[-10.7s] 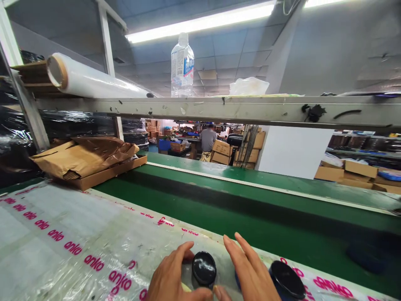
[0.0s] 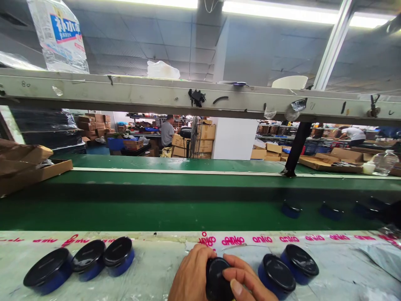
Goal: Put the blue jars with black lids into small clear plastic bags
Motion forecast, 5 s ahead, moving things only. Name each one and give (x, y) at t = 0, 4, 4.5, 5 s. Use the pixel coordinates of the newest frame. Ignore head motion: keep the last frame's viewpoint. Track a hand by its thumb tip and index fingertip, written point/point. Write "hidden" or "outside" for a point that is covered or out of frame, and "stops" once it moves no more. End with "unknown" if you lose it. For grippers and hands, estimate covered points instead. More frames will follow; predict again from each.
blue jar with black lid: (218, 279) (242, 256) stops

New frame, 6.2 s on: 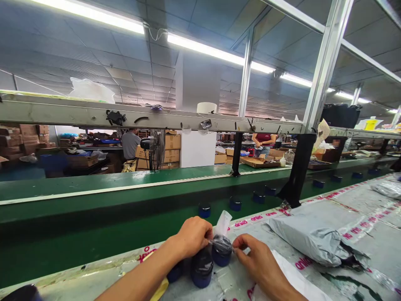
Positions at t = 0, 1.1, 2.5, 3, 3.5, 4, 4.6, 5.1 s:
blue jar with black lid: (221, 250) (225, 233) (232, 242) stops
small clear plastic bag: (221, 234) (226, 235) (231, 236) stops
small clear plastic bag: hidden hidden hidden outside outside (265, 262) (213, 236) (207, 238)
left hand: (213, 244)/(209, 240) (220, 231)/(215, 235) outside outside/(260, 300) outside (263, 270)/(250, 263) (197, 229)/(198, 235) (186, 247)/(190, 249)
right hand: (239, 250)/(234, 251) (239, 226)/(240, 232) unknown

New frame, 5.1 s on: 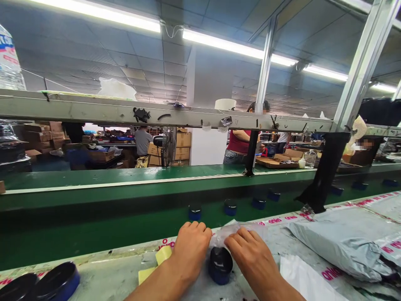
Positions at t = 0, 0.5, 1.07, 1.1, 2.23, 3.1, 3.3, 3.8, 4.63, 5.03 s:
blue jar with black lid: (221, 265) (221, 265) (221, 264) (221, 264) (225, 257) (238, 247) (238, 247) (237, 250) stops
small clear plastic bag: (224, 235) (229, 249) (225, 261) (225, 262) (226, 252) (239, 242) (239, 243) (236, 245) stops
small clear plastic bag: hidden hidden hidden hidden hidden hidden hidden outside (274, 283) (213, 242)
left hand: (203, 241)/(207, 244) (204, 263)/(207, 265) (211, 270)/(207, 272) (211, 269)/(208, 272) (213, 254)/(215, 259) (238, 264)/(236, 249) (231, 258)/(235, 258) outside (283, 290)/(262, 280) (191, 248)/(195, 252)
right hand: (233, 242)/(227, 249) (242, 267)/(235, 271) (244, 277)/(233, 277) (243, 278)/(233, 278) (239, 259)/(242, 274) (283, 284)/(293, 300) unknown

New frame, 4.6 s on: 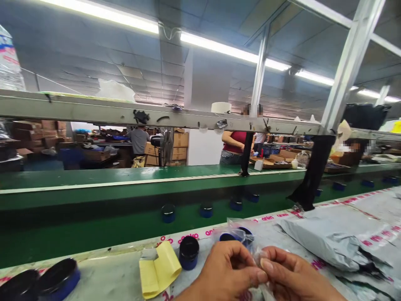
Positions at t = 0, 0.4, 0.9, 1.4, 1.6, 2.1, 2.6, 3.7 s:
blue jar with black lid: (189, 253) (189, 253) (189, 253) (189, 253) (189, 253) (186, 257) (188, 243) (191, 253)
small clear plastic bag: (262, 272) (208, 237) (188, 220) (191, 233) (192, 239) (193, 250) (192, 236) (190, 246)
left hand: (269, 277)/(252, 270) (187, 243)/(191, 247) (166, 230)/(177, 224) (170, 244)/(178, 235) (169, 248)/(177, 246) (172, 256)/(175, 261) (178, 251)/(180, 251) (183, 236)/(187, 237)
right hand: (256, 257)/(256, 266) (214, 228)/(215, 231) (204, 220)/(194, 217) (211, 236)/(201, 237) (211, 245)/(202, 248) (205, 257)/(198, 268) (209, 254)/(200, 251) (197, 249)/(190, 243)

